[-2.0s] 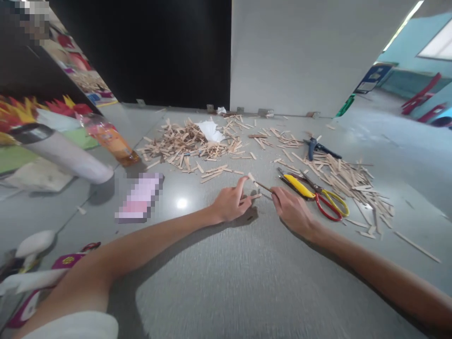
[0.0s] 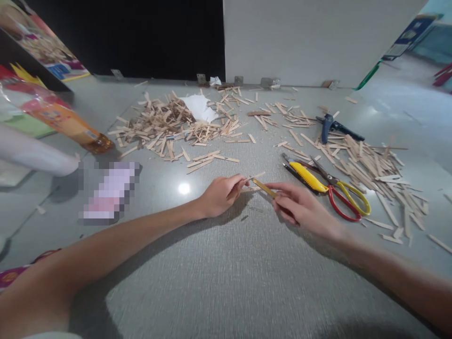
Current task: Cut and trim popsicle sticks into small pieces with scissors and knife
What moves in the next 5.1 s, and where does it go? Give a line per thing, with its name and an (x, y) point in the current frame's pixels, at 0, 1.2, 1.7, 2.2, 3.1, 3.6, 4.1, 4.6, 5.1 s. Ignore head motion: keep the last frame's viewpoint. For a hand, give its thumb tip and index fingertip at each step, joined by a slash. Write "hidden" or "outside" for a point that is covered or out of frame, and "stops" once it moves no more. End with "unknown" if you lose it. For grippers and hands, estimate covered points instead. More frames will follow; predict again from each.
slim yellow craft knife: (268, 191) (257, 202) (257, 200) (271, 176) (269, 199) (271, 202) (267, 196) (271, 196) (261, 200)
wooden popsicle stick: (253, 178) (253, 186) (254, 184) (256, 165) (258, 181) (260, 186) (253, 177) (258, 180) (256, 183)
left hand: (246, 180)/(246, 189) (247, 189)/(246, 199) (248, 191)/(247, 198) (254, 186)/(251, 175) (251, 194)/(246, 209) (253, 198)/(247, 210) (249, 189)/(244, 203) stops
right hand: (269, 198)/(260, 191) (250, 202)/(264, 218) (241, 213)/(255, 225) (270, 188)/(274, 202) (262, 209)/(272, 223) (260, 218)/(273, 226) (265, 209)/(266, 215) (263, 209)/(270, 217) (256, 206)/(264, 220)

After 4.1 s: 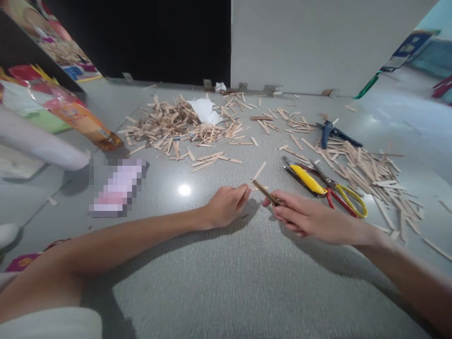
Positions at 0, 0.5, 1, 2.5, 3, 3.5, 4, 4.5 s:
slim yellow craft knife: (268, 195) (272, 195) (263, 199) (260, 202) (269, 197) (266, 201) stops
wooden popsicle stick: (255, 178) (259, 181) (257, 184) (247, 171) (249, 170) (249, 175) stops
left hand: (251, 189)/(246, 203) (252, 191)/(246, 204) (252, 191)/(245, 204) (245, 176)/(243, 190) (246, 176)/(245, 192) stops
right hand: (266, 207)/(267, 214) (265, 206)/(271, 215) (258, 203)/(265, 218) (259, 213)/(248, 200) (272, 193)/(256, 199) (267, 200)/(256, 205) (262, 203)/(254, 206) (262, 206)/(256, 208)

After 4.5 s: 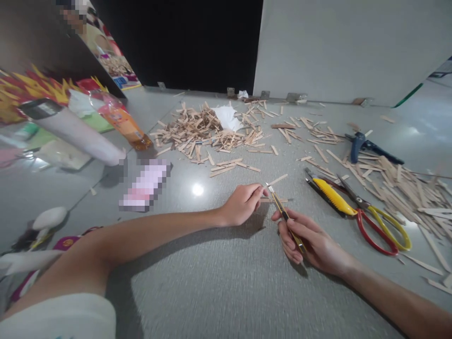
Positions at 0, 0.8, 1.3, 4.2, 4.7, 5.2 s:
slim yellow craft knife: (284, 215) (285, 219) (282, 224) (289, 215) (285, 204) (274, 207)
wooden popsicle stick: (272, 184) (275, 195) (275, 196) (270, 181) (272, 188) (272, 189)
left hand: (264, 186)/(267, 201) (265, 203)/(262, 212) (265, 204)/(264, 214) (262, 189)/(262, 203) (267, 199)/(262, 209) (264, 202)/(259, 210)
right hand: (282, 220)/(274, 221) (277, 236)/(291, 245) (277, 232)/(283, 243) unknown

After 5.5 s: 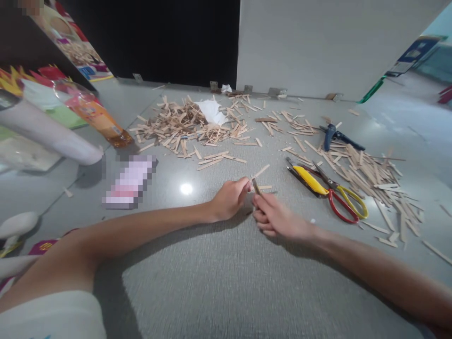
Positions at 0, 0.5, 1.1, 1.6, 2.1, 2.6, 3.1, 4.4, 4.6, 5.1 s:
slim yellow craft knife: (257, 190) (261, 187) (264, 189) (261, 185) (265, 194) (271, 192) (272, 192) (299, 174) (338, 127) (268, 175)
wooden popsicle stick: (256, 175) (255, 172) (262, 181) (258, 176) (255, 192) (255, 191) (255, 189) (241, 178) (248, 183) (255, 187)
left hand: (252, 185)/(246, 194) (255, 181)/(248, 193) (252, 189)/(249, 199) (260, 184)/(253, 191) (270, 198)/(257, 192) (269, 197)/(258, 191) (269, 197)/(257, 192) (257, 179)/(247, 183) (260, 174)/(249, 181) (262, 185)/(258, 191)
right hand: (249, 195)/(259, 204) (251, 191)/(259, 202) (256, 197)/(269, 208) (254, 192)/(266, 206) (263, 199)/(281, 208) (271, 201)/(291, 204) (272, 200)/(294, 205) (296, 182)/(313, 193) (344, 144)/(329, 141) (269, 185)/(260, 170)

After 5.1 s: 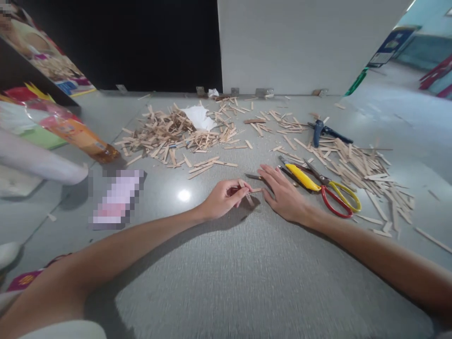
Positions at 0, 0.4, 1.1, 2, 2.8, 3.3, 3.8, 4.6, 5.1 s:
slim yellow craft knife: (258, 178) (271, 180) stops
wooden popsicle stick: (246, 192) (252, 190) (250, 193) (274, 209) (278, 214) (270, 199) (248, 186) (269, 193) (280, 213)
red and yellow scissors: (330, 186) (341, 185) (362, 182) (277, 251) (278, 250) (293, 229) (297, 196) (291, 255) (289, 249)
left hand: (253, 189)/(250, 196) (254, 195)/(252, 194) (252, 182)/(247, 195) (270, 216)/(259, 244) (270, 221)/(266, 249) (264, 207)/(263, 227) (247, 183)/(248, 190) (264, 201)/(257, 219) (277, 215)/(263, 242)

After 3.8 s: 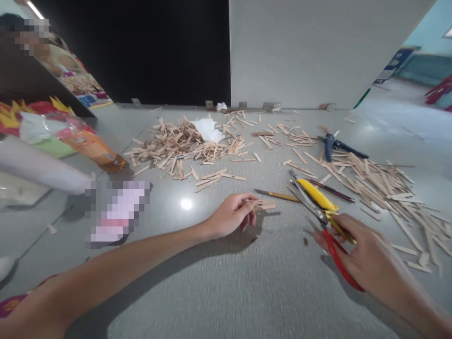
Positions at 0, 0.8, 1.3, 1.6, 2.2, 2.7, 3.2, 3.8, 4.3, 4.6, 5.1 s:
wooden popsicle stick: (260, 203) (289, 217) (304, 243) (305, 243) (307, 247) (310, 251) (314, 255) (312, 255) (310, 255) (311, 254) (307, 240)
red and yellow scissors: (326, 224) (326, 295) (318, 290) (319, 291) (325, 299) (327, 301) (325, 301) (321, 297) (321, 296) (321, 296) (328, 299)
left hand: (258, 200)/(260, 207) (284, 226)/(274, 247) (301, 246)/(283, 278) (299, 249)/(285, 281) (301, 254)/(291, 285) (304, 255)/(292, 288) (307, 263)/(293, 297) (309, 265)/(292, 297) (307, 264)/(294, 294) (307, 261)/(296, 294) (302, 246)/(286, 279)
right hand: (311, 229)/(324, 237) (312, 301)/(287, 280) (312, 315)/(285, 269) (314, 320)/(285, 274) outside/(284, 295) (319, 334)/(292, 306) (299, 300)/(306, 320) (296, 298)/(326, 328) (292, 301)/(328, 328) (290, 300)/(326, 325) (321, 322)/(305, 316)

